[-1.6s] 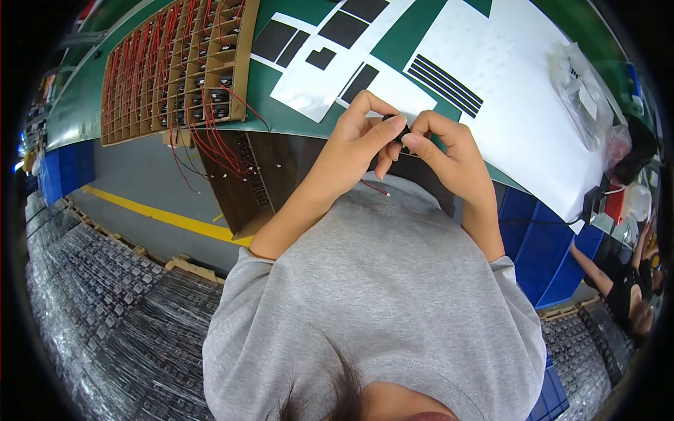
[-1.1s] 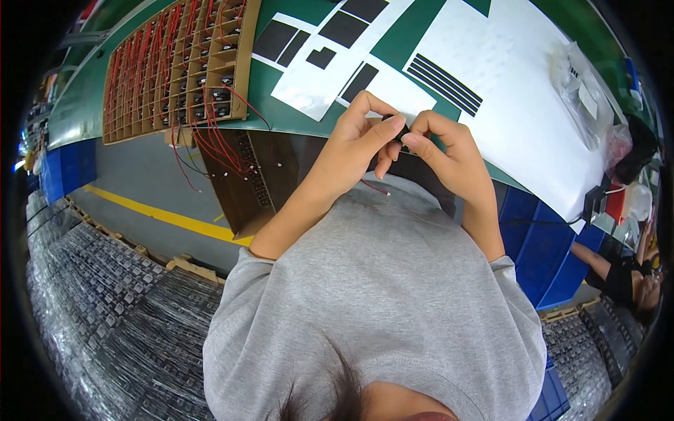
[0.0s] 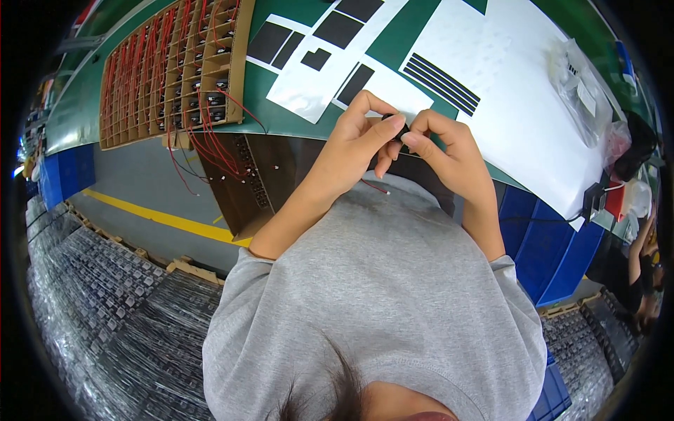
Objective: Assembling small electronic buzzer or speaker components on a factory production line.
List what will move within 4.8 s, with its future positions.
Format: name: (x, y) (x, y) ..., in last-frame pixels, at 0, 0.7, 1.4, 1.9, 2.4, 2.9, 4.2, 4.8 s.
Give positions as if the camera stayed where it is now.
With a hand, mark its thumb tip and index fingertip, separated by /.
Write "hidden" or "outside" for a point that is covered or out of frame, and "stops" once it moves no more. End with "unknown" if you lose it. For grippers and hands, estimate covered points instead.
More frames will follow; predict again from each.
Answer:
left hand: (397, 117)/(395, 119) (404, 114)/(401, 121) (387, 106)/(405, 119) (378, 102)/(403, 124) (376, 103)/(410, 128) (381, 104)/(414, 133) (379, 105)/(406, 113) (385, 110)/(392, 104)
right hand: (405, 140)/(415, 143) (414, 136)/(421, 145) (411, 138)/(417, 143) (408, 135)/(414, 140) (408, 140)/(415, 145) (417, 146)/(424, 145) (395, 160)/(393, 125) (398, 143)/(403, 103)

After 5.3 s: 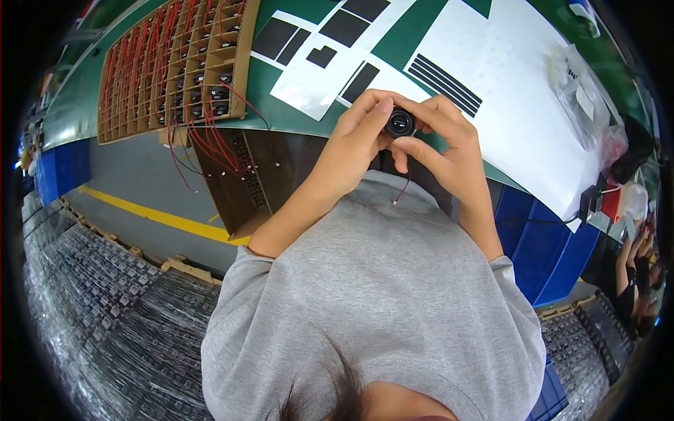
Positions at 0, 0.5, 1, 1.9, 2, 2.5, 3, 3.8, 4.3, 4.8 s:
left hand: (384, 98)/(410, 102) (390, 105)/(403, 115) stops

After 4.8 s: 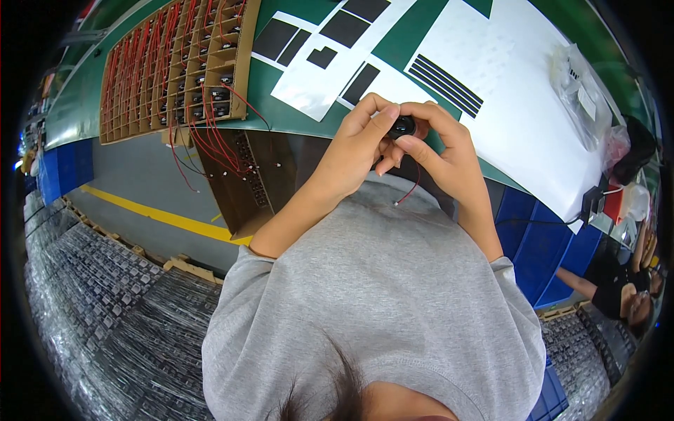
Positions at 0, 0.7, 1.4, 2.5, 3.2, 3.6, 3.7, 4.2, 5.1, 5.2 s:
left hand: (389, 104)/(397, 120) (389, 102)/(397, 120) (387, 103)/(397, 122) (388, 103)/(395, 121) (384, 105)/(391, 121) (384, 101)/(392, 117) (386, 100)/(394, 119) (382, 96)/(398, 123) (397, 117)/(405, 125) (392, 109)/(406, 110)
right hand: (400, 142)/(398, 113) (400, 141)/(398, 112) (401, 138)/(395, 110) (398, 139)/(395, 108) (394, 137)/(391, 107) (397, 135)/(395, 106) (398, 135)/(396, 110) (388, 146)/(390, 106) (393, 157)/(402, 116) (397, 154)/(405, 114)

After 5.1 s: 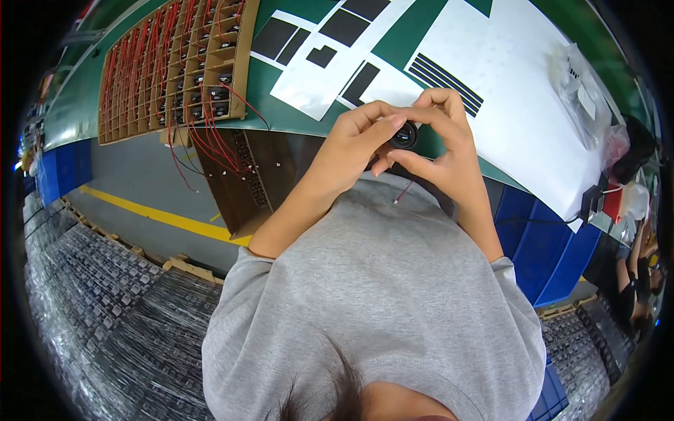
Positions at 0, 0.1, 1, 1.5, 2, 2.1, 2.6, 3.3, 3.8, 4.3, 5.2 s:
round black speaker with red wire lead: (403, 134) (405, 132) (402, 135) (398, 137) (397, 137) (396, 136) (391, 138) (391, 136) (391, 133) (397, 126) (394, 118)
left hand: (397, 116)/(404, 124) (392, 108)/(405, 109) (431, 149)/(423, 112) (427, 148)/(418, 114) (424, 150)/(411, 116) (421, 150)/(406, 119) (414, 151)/(394, 134) (413, 150)/(393, 134) (410, 146)/(396, 129) (418, 139)/(400, 126) (414, 127)/(396, 108)
right hand: (393, 156)/(401, 115) (397, 153)/(405, 113) (397, 153)/(405, 122) (396, 151)/(396, 119) (396, 148)/(393, 118) (397, 149)/(393, 118) (398, 153)/(389, 121) (398, 153)/(388, 120) (399, 149)/(391, 116) (398, 142)/(394, 109) (402, 136)/(400, 109)

